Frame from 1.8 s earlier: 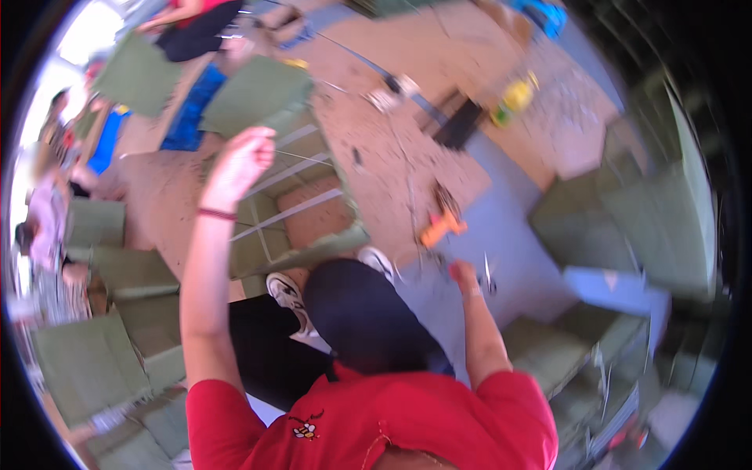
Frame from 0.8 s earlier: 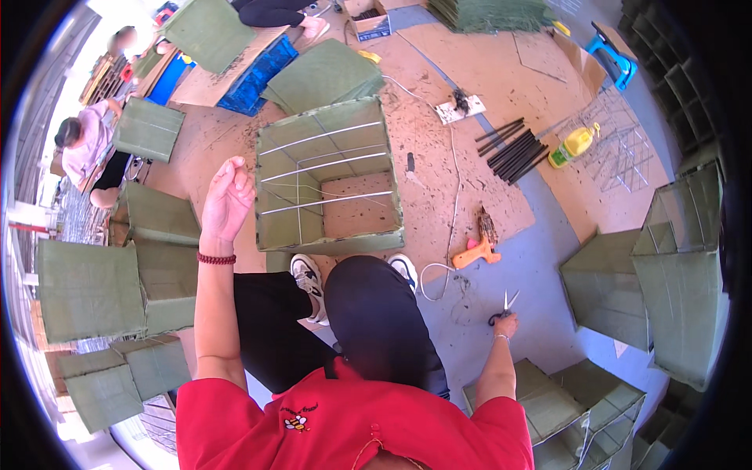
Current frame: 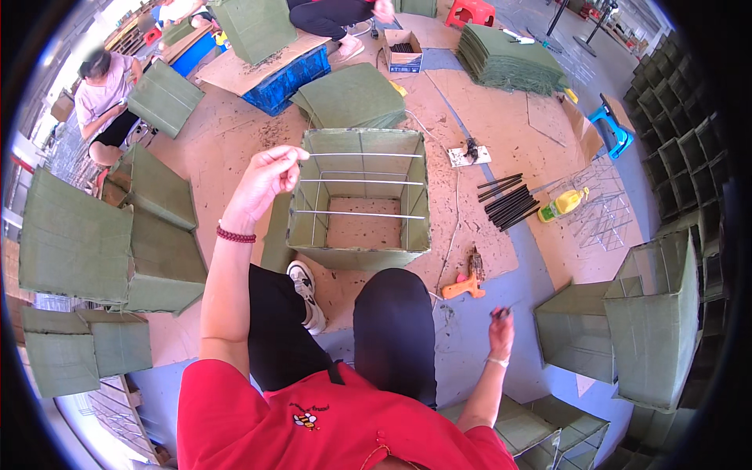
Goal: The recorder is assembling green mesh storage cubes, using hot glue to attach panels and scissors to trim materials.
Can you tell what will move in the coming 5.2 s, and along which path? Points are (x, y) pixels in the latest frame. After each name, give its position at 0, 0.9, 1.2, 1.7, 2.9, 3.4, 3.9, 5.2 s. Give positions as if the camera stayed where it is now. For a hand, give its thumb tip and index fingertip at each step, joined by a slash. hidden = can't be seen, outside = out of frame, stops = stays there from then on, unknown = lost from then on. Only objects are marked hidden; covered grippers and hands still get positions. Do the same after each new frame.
black-handled scissors: (504, 314) (342, 118) (330, 122) (332, 127) (334, 164) (359, 162) (347, 163) (289, 168)
left hand: (294, 154)/(306, 155) (332, 213)/(338, 220) (348, 245)/(354, 253) (271, 175)/(286, 175) (317, 165)/(298, 142) (300, 142)/(300, 140) (303, 151)/(297, 153) (290, 136)/(286, 138)
right hand: (509, 311)/(507, 309) (400, 126)/(389, 117) (389, 128)/(375, 115) (387, 155)/(391, 135) (355, 182)/(375, 170) (355, 181)/(373, 166) (354, 183)/(374, 170) (326, 185)/(338, 174)

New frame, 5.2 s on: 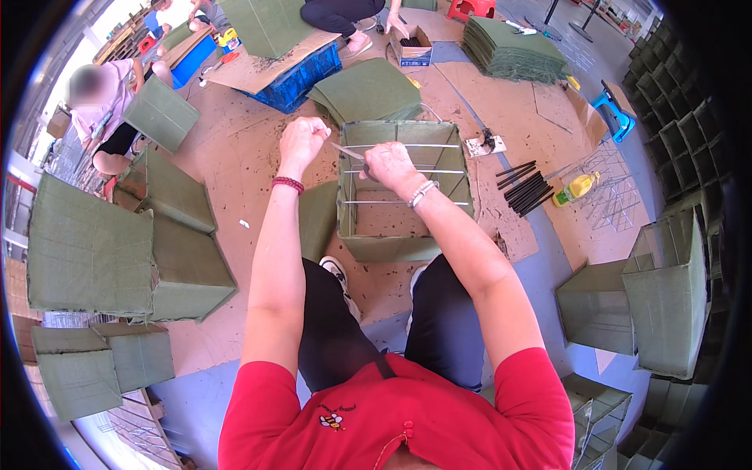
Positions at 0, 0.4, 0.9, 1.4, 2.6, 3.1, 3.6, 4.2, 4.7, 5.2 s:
black-handled scissors: (356, 157) (385, 177) (361, 220) (383, 191) (433, 169) (456, 179) (467, 211) (375, 220) (380, 233) (484, 188)
left hand: (326, 129)/(321, 131) (291, 129)/(294, 130) (256, 136)/(262, 135) (198, 187)/(203, 184) (346, 227)/(351, 227) (351, 209)/(355, 205) (333, 180)/(335, 185) (324, 167)/(333, 171) (251, 174)/(257, 166) (211, 253)/(211, 265)
right hand: (363, 178)/(374, 166) (388, 202)/(402, 181) (379, 237)/(388, 217) (392, 215)/(404, 197) (422, 186)/(437, 169) (447, 199)/(452, 187) (467, 233)/(485, 214) (385, 245)/(402, 225) (396, 251)/(408, 235) (468, 204)/(466, 193)

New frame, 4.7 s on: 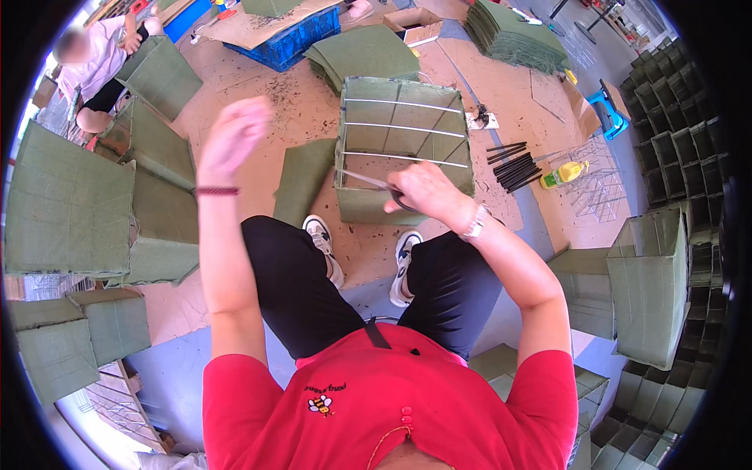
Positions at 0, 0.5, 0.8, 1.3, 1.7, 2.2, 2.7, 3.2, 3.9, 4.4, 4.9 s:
green mesh cube with wire frame: (403, 149) (403, 149) (401, 151) (401, 149) (401, 149) (401, 149) (401, 149) (401, 149) (403, 142) (412, 138) (419, 131)
black-handled scissors: (380, 184) (494, 146) (475, 160) (477, 165) (379, 153) (371, 146) (521, 225) (506, 262) (488, 298) stops
left hand: (247, 117)/(254, 109) (192, 207)/(192, 220) (344, 138)/(338, 131) (339, 131)/(338, 128) (330, 126)/(324, 124) (314, 108)/(316, 109) (285, 115)/(280, 105) (439, 208)/(439, 196) (391, 201)/(398, 191) (397, 194)/(404, 182) (421, 181)/(423, 173)
right hand: (392, 207)/(405, 192) (472, 162)/(468, 153) (446, 171)/(451, 159) (444, 174)/(449, 164) (372, 180)/(392, 162) (370, 168)/(387, 158) (507, 228)/(510, 236) (456, 307)/(458, 314) (481, 309)/(490, 310) (458, 247)/(464, 251) (472, 242)/(477, 240)

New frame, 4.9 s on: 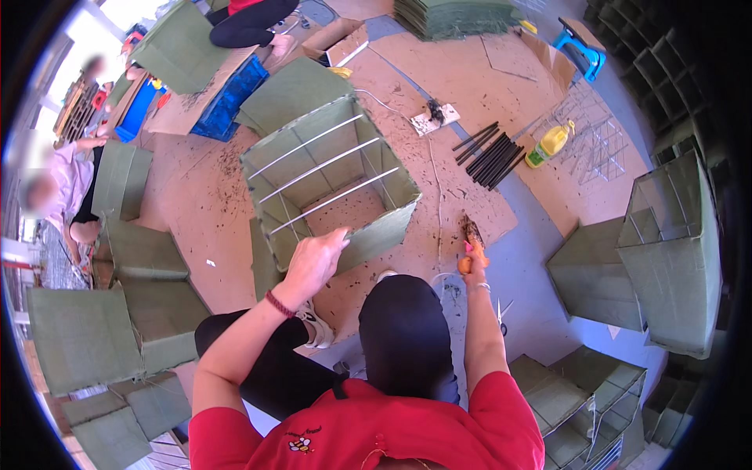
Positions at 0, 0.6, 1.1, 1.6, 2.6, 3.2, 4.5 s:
orange hot glue gun: (472, 246) (525, 254) (340, 285) (162, 416) (117, 403) (119, 405) (161, 398)
left hand: (345, 243)/(346, 233) (328, 255)/(328, 229) (319, 245)/(313, 245) (277, 219)/(265, 192) (284, 214)/(263, 186) (282, 214)/(262, 184) unknown
right hand: (465, 255)/(472, 250) (523, 228)/(525, 204) (415, 230)/(410, 199) (364, 328)/(362, 314) (338, 334)/(342, 329) (339, 332)/(345, 329) (365, 317)/(370, 311)

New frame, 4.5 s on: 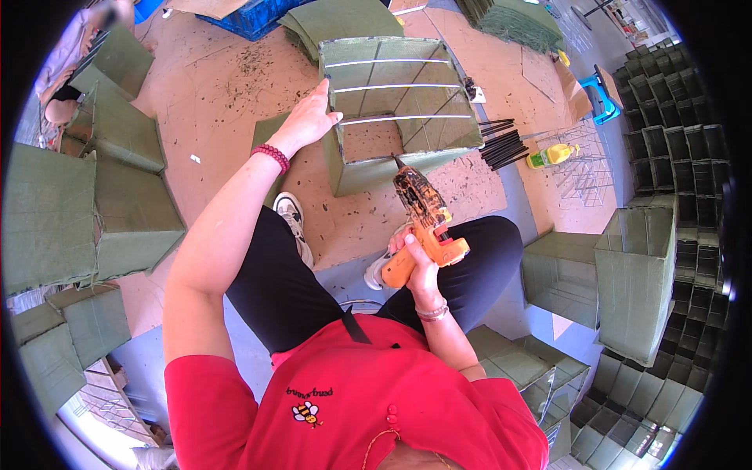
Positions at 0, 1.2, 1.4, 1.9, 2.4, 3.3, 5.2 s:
orange hot glue gun: (424, 223) (444, 221) (446, 222) (450, 221) (458, 220) (451, 218) (406, 228)
right hand: (406, 237)/(408, 233) (426, 230)/(426, 226) (429, 229)/(429, 226) (433, 227)/(434, 220) (441, 225)/(443, 220) (435, 225)/(430, 223) (391, 241)/(391, 233)

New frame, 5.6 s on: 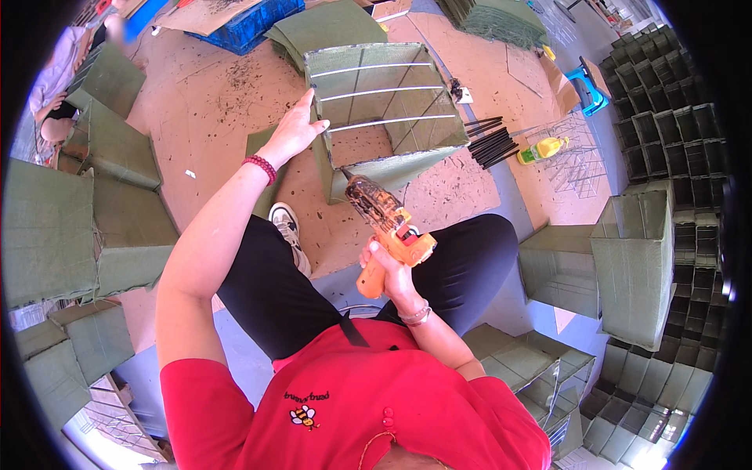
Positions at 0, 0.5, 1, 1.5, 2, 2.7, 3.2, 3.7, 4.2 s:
orange hot glue gun: (387, 230) (381, 229) (485, 183) (540, 181) (439, 217) (464, 210) stops
right hand: (372, 245)/(372, 240) (365, 243)/(364, 240) (477, 199)/(464, 186) (546, 187)/(530, 175) (446, 237)/(424, 219) (463, 221)/(450, 211) (461, 220)/(450, 211) (462, 218)/(452, 210) (465, 216)/(456, 210)

